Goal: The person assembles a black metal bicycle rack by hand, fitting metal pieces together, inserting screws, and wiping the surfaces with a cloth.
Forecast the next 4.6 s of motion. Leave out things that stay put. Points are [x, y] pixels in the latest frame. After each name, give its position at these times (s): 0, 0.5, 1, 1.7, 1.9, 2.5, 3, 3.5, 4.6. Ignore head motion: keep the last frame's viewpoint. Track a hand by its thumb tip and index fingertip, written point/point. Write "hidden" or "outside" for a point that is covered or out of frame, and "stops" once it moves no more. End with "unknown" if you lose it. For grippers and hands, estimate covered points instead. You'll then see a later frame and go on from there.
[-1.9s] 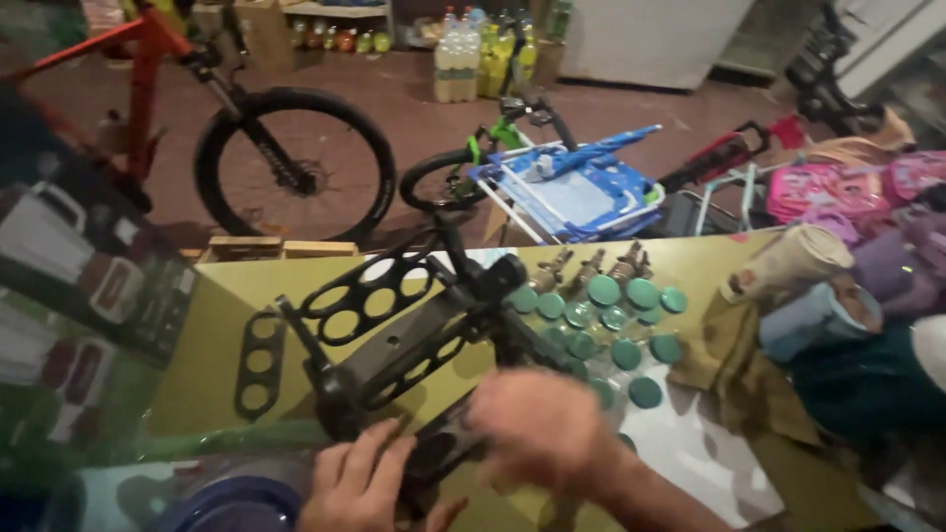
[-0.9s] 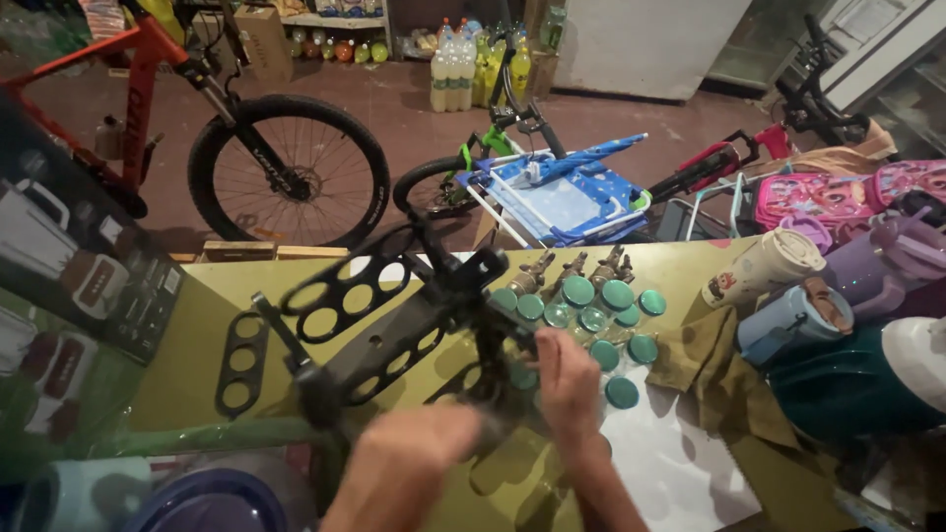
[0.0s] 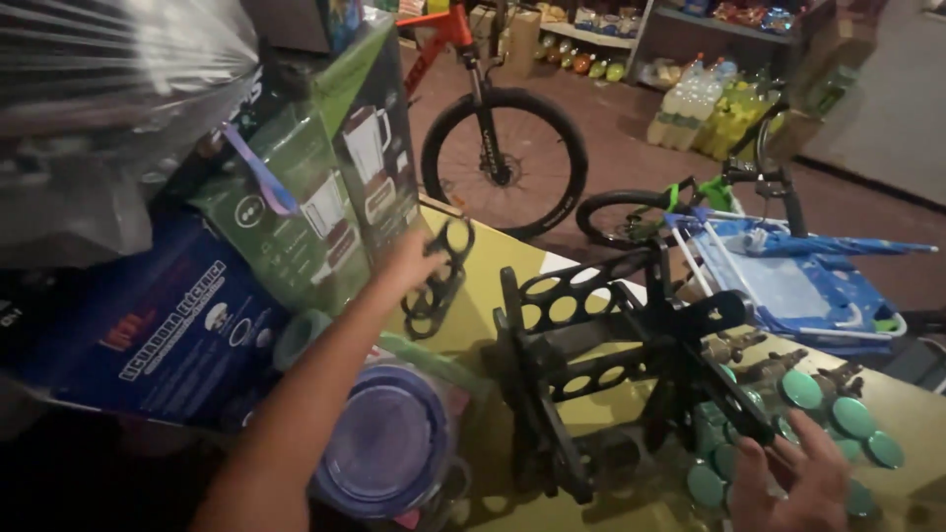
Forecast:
black rotating rack frame: [606, 369] [608, 359] [599, 363] [594, 368] [592, 375] [575, 372] [614, 378] [618, 368] [627, 365]
black three-hole tray: [440, 266] [433, 294] [443, 298] stops
black three-hole tray: [606, 451] [606, 451] [606, 451] [606, 451] [606, 451] [606, 451] [604, 465] [604, 454] [634, 462]
left hand: [445, 254]/[431, 243] [432, 290]/[424, 280] [491, 236]/[488, 239] [528, 305]/[522, 267] [517, 295]/[508, 267] [492, 317]/[489, 322] outside/[580, 443] [608, 489]/[587, 441] [645, 498]/[635, 455]
right hand: [744, 435]/[800, 411] [746, 444]/[800, 429] [757, 440]/[757, 417] [737, 466]/[747, 435] [744, 459]/[770, 429] [608, 499]/[638, 456] [630, 458]/[629, 447] [596, 447]/[588, 425] [741, 486]/[744, 456]

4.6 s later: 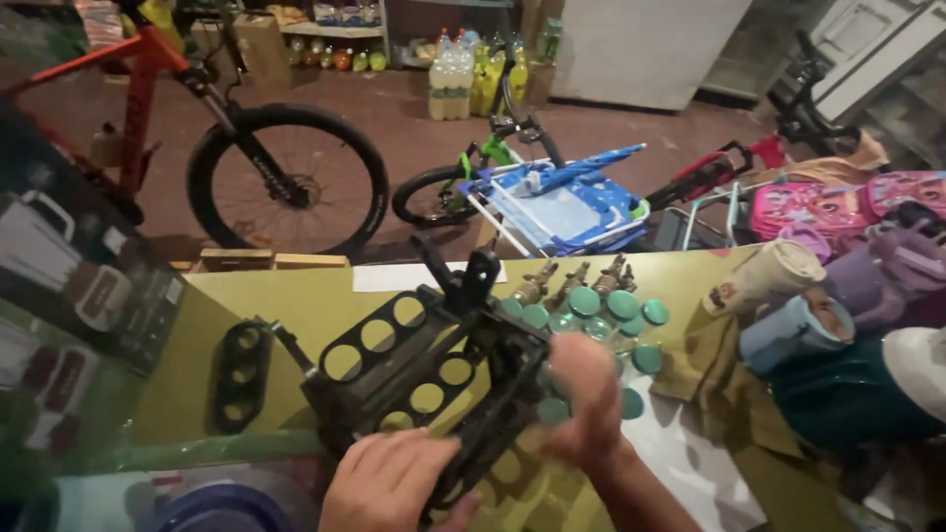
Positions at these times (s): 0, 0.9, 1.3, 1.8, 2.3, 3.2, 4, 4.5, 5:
black rotating rack frame: [414, 369] [416, 372] [409, 372] [411, 378] [417, 383] [420, 379] [431, 377] stops
black three-hole tray: [480, 436] [491, 421] [488, 425] [489, 428] [480, 420] [505, 398] [236, 370] [241, 377] [241, 377]
left hand: [474, 484]/[456, 447] [493, 445]/[470, 451] [489, 450]/[464, 456] [490, 450]/[464, 457] [524, 409]/[507, 431] [508, 413]/[511, 422] [238, 370]/[237, 366] [232, 355]/[218, 333] [432, 512]/[404, 452]
right hand: [529, 436]/[538, 395] [551, 346]/[532, 334] [551, 348]/[532, 334] [552, 354]/[534, 337] [549, 358]/[530, 346] [555, 341]/[544, 334] unknown

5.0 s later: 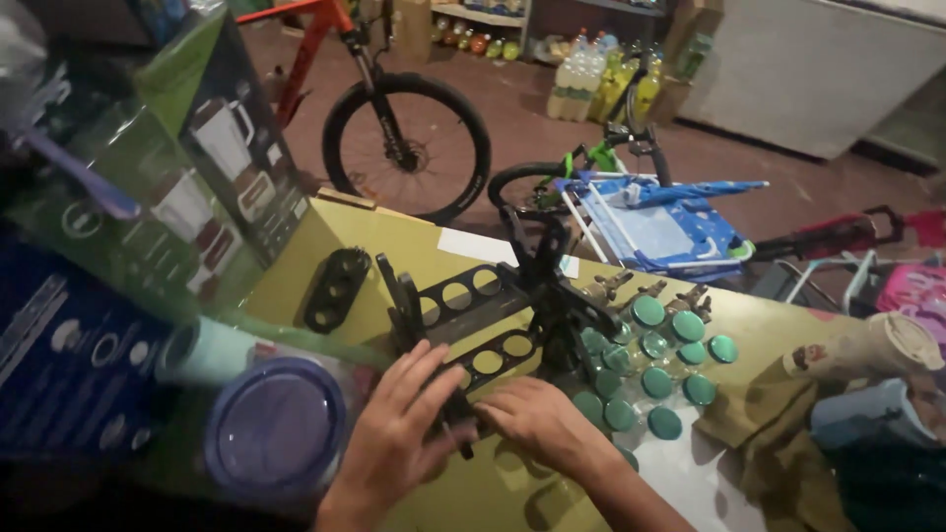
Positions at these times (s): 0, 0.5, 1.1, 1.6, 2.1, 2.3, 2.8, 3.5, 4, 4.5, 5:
black three-hole tray: [503, 406] [518, 416] [504, 381] [505, 350] [511, 350] [521, 350] [534, 341] [566, 405] [317, 193] [339, 288] [340, 290]
left hand: [465, 426]/[457, 368] [443, 349]/[421, 305] [441, 375]/[410, 323] [481, 398]/[452, 363] [480, 385]/[457, 362] [492, 408]/[465, 367] [559, 364]/[534, 314] [536, 389]/[555, 383] [305, 202]/[291, 172] [339, 283]/[328, 280] [389, 337]/[386, 306]
right hand: [491, 423]/[475, 409] [490, 400]/[484, 386] [474, 405]/[452, 362] [447, 406]/[458, 360] [471, 395]/[468, 374] [485, 425]/[469, 366] [597, 310]/[596, 289] [603, 297]/[593, 285] [612, 346]/[642, 309] [597, 397]/[623, 353] [509, 413]/[477, 396]

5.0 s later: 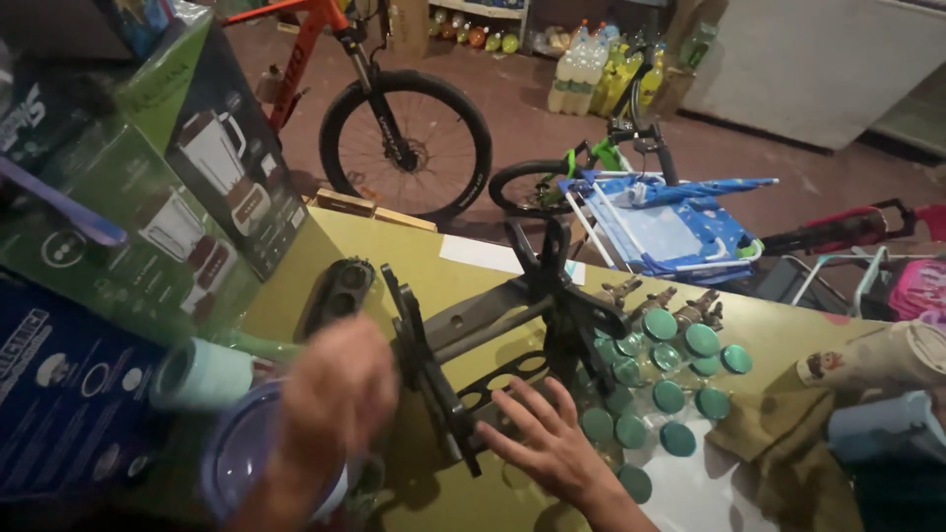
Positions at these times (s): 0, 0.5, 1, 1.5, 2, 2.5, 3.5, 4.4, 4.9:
black three-hole tray: [503, 381] [507, 425] [525, 400] [536, 385] [529, 398] [529, 379] [543, 402] [544, 402] [533, 417]
left hand: [389, 370]/[384, 339] [475, 473]/[470, 412] [472, 439]/[458, 387] [495, 445]/[462, 404] [485, 465]/[487, 400] [540, 403]/[516, 376] [528, 409]/[507, 413] [528, 414]/[512, 418] [514, 411]/[491, 415]
right hand: [516, 437]/[482, 425] [496, 441]/[483, 416] [478, 437]/[462, 389] [473, 440]/[482, 404] [497, 465]/[491, 416] [610, 350]/[610, 320] [606, 352]/[599, 332] [605, 353]/[599, 334] [619, 346]/[609, 333]

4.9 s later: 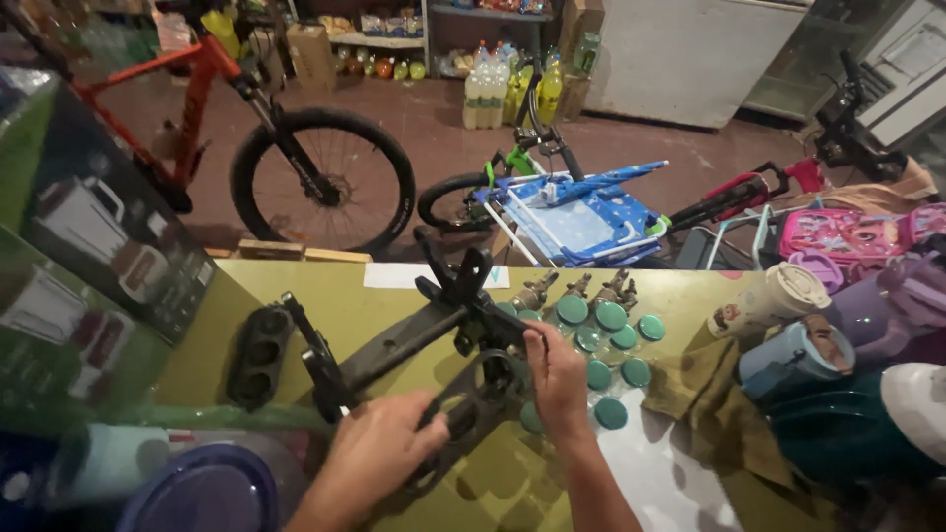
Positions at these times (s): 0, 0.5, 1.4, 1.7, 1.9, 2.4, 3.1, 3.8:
black three-hole tray: [461, 417] [200, 303] [269, 355] stops
black three-hole tray: hidden hidden [427, 427] [427, 427] [415, 445] [432, 441] [430, 445] [438, 444]
left hand: [441, 415]/[420, 425] [199, 341]/[214, 353] [259, 316]/[229, 298] [365, 465]/[339, 414] [405, 478]/[384, 425] [409, 475]/[396, 436] [409, 489]/[394, 446] [413, 497]/[400, 462]
right hand: [530, 332]/[523, 322] [541, 355]/[540, 352] [471, 459]/[480, 414] [451, 433]/[421, 419] [443, 436]/[426, 427] [456, 450]/[445, 446] [452, 454]/[443, 445] [452, 459]/[449, 454]

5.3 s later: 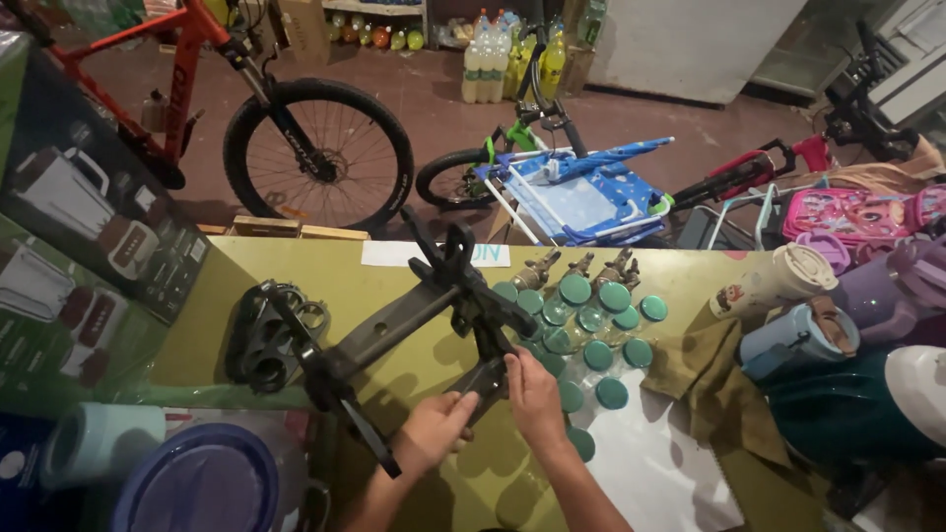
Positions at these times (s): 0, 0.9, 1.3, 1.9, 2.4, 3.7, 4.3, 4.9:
black rotating rack frame: [406, 340] [424, 338] [424, 338] [424, 338] [424, 340] [425, 353] [412, 350] [405, 349]
black three-hole tray: [470, 396] [324, 502] [270, 330] stops
left hand: [473, 394]/[470, 420] [333, 515]/[344, 505] [260, 340]/[255, 345] [270, 363]/[270, 350] [345, 404]/[334, 373] [325, 395]/[311, 357] [328, 389]/[298, 348] [335, 413]/[308, 355]
right hand: [510, 358]/[506, 350] [526, 366]/[541, 338] [540, 379]/[559, 344] [507, 400]/[513, 366] [531, 365]/[538, 341] [501, 352]/[505, 341] [504, 397]/[512, 355] [513, 327]/[497, 317]

